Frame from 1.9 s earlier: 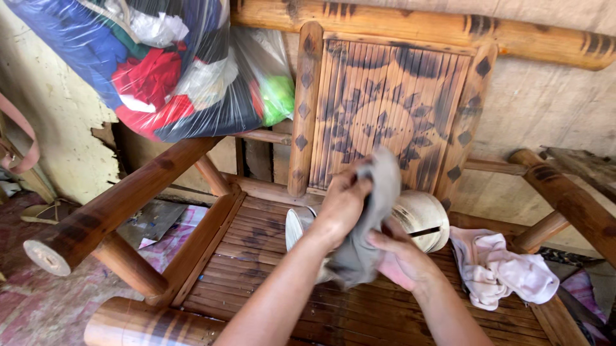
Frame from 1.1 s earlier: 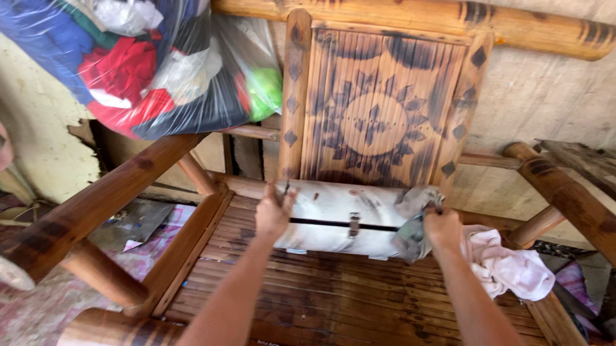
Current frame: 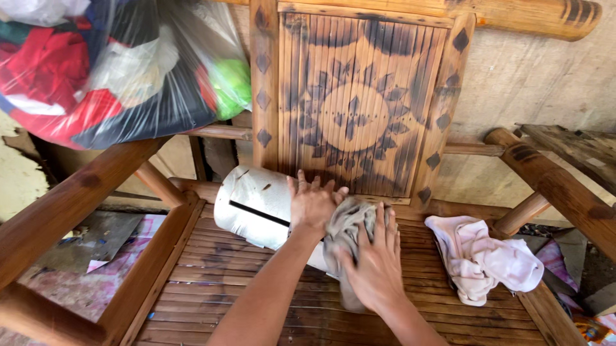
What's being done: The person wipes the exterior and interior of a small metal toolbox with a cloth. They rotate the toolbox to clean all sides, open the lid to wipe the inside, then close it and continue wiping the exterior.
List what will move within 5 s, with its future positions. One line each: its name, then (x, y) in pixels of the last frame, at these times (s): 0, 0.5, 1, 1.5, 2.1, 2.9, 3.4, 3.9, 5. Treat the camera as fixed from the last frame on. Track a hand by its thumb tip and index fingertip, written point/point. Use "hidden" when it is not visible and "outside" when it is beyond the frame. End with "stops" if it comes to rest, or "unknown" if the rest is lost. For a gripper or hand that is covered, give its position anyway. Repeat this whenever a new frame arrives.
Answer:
white cylindrical toolbox: (287, 220) (300, 223) (297, 220) (305, 220) (305, 218) (304, 213) (295, 224) stops
gray cloth: (348, 240) (362, 220) (399, 259) (382, 220) (385, 255) (377, 258) (379, 255) (386, 233) (372, 214)
left hand: (347, 188)/(334, 179) (336, 191)/(322, 191) (334, 190)/(322, 188) (343, 188)/(328, 185) (341, 189)/(326, 187) (339, 185)/(321, 178) (324, 187)/(316, 185) (322, 196)/(320, 185) (325, 199)/(321, 189)
right hand: (341, 249)/(364, 221) (361, 196)/(366, 211) (405, 261)/(411, 238) (382, 179)/(378, 189) (387, 244)/(376, 240) (383, 232)/(369, 224) (386, 223)/(366, 223) (390, 224)/(382, 226) (385, 201)/(375, 203)

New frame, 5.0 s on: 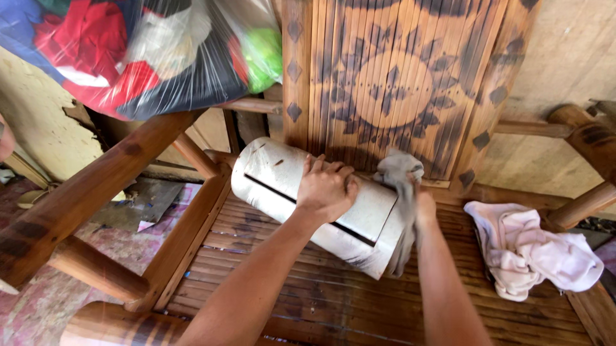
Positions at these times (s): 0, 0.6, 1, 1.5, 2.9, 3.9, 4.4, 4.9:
gray cloth: (402, 197) (395, 260) (414, 230) (403, 220) (392, 224) (395, 279) (398, 286) (441, 299)
right hand: (417, 185)/(406, 186) (406, 251)/(414, 242) (431, 205)/(429, 190) (407, 206)/(416, 206) (396, 219)/(413, 210) (412, 267)/(405, 236) (399, 252)/(399, 246) (421, 249)/(431, 252)

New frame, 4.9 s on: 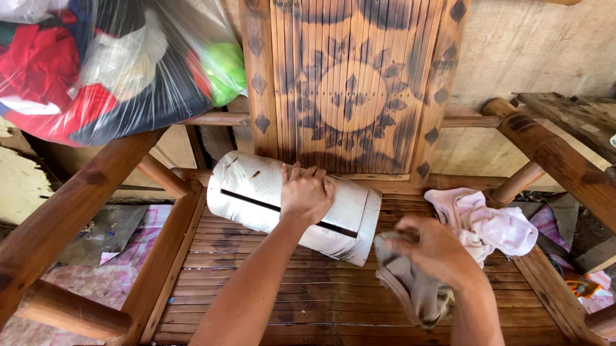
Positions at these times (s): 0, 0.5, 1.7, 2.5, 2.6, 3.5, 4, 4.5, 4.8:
gray cloth: (412, 279) (381, 211) (368, 213) (389, 223) (384, 236) (381, 237) (364, 217) (370, 191) (375, 223)
right hand: (391, 237)/(400, 238) (372, 174)/(368, 175) (366, 216)/(367, 207) (386, 212)/(376, 208) (384, 231)/(374, 225) (385, 231)/(370, 219) (368, 222)/(384, 210) (382, 194)/(374, 198) (390, 232)/(391, 200)

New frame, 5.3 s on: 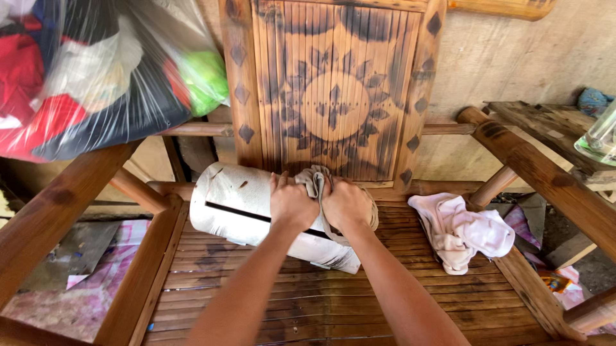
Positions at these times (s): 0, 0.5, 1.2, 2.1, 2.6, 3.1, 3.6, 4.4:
white cylindrical toolbox: (279, 217) (282, 213) (304, 210) (301, 212) (303, 212) (301, 210) (307, 211) (300, 209)
gray cloth: (320, 190) (312, 183) (335, 174) (348, 174) (358, 111) (324, 186) (280, 195) (360, 183)
left hand: (314, 190)/(301, 195) (205, 181)/(194, 195) (255, 167)/(231, 137) (248, 175)/(236, 166) (249, 180)/(240, 215) (246, 178)/(238, 212) (246, 178)/(239, 178) (246, 177)/(234, 180)
right hand: (327, 182)/(332, 189) (324, 174)/(329, 182) (356, 167)/(348, 153) (358, 174)/(360, 177) (371, 99)/(392, 73) (320, 168)/(321, 160) (246, 170)/(253, 177) (358, 180)/(362, 172)

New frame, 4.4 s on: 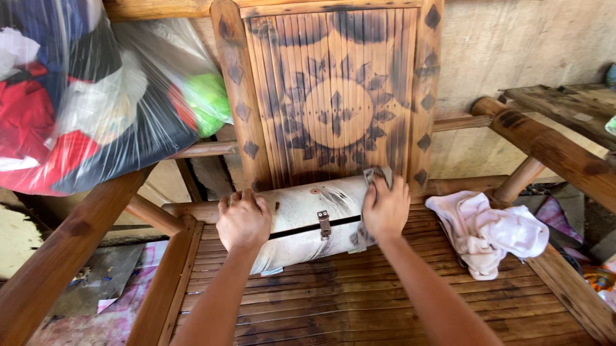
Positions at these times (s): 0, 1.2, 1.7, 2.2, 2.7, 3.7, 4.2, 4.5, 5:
gray cloth: (373, 192) (364, 240) (381, 237) (361, 122) (345, 185) (342, 187) (265, 204) (326, 180) (347, 176)
left hand: (257, 195)/(245, 198) (265, 190)/(250, 211) (260, 195)/(249, 206) (257, 195)/(252, 220) (255, 196)/(249, 212) (249, 193)/(245, 199) (248, 193)/(245, 197) (246, 194)/(246, 194) (248, 192)/(249, 198)
right hand: (372, 190)/(375, 180) (360, 251)/(374, 233) (376, 249)/(381, 221) (368, 134)/(373, 102) (340, 187)/(344, 176) (347, 168)/(357, 186) (264, 206)/(260, 195) (330, 173)/(333, 185) (350, 163)/(356, 165)

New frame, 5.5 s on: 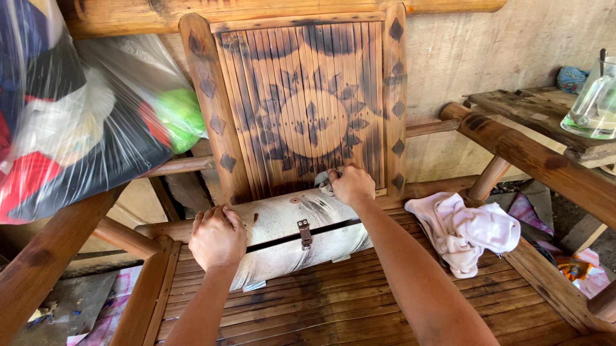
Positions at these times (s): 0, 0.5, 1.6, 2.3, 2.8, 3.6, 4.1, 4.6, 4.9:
gray cloth: (326, 181) (328, 181) (337, 184) (252, 207) (297, 188) (229, 215) (230, 215) (310, 183) (336, 181)
left hand: (224, 207)/(224, 210) (239, 203)/(225, 209) (236, 201)/(226, 211) (221, 210)/(208, 208) (226, 208)/(202, 200) (201, 209)/(203, 208) (204, 204)/(211, 206) (238, 214)/(210, 206) (239, 212)/(212, 204)
right hand: (329, 169)/(335, 170) (332, 168)/(337, 169) (341, 176)/(341, 186) (258, 205)/(260, 208) (291, 190)/(299, 187) (229, 194)/(247, 212) (230, 202)/(239, 200) (315, 173)/(321, 183) (347, 166)/(351, 170)

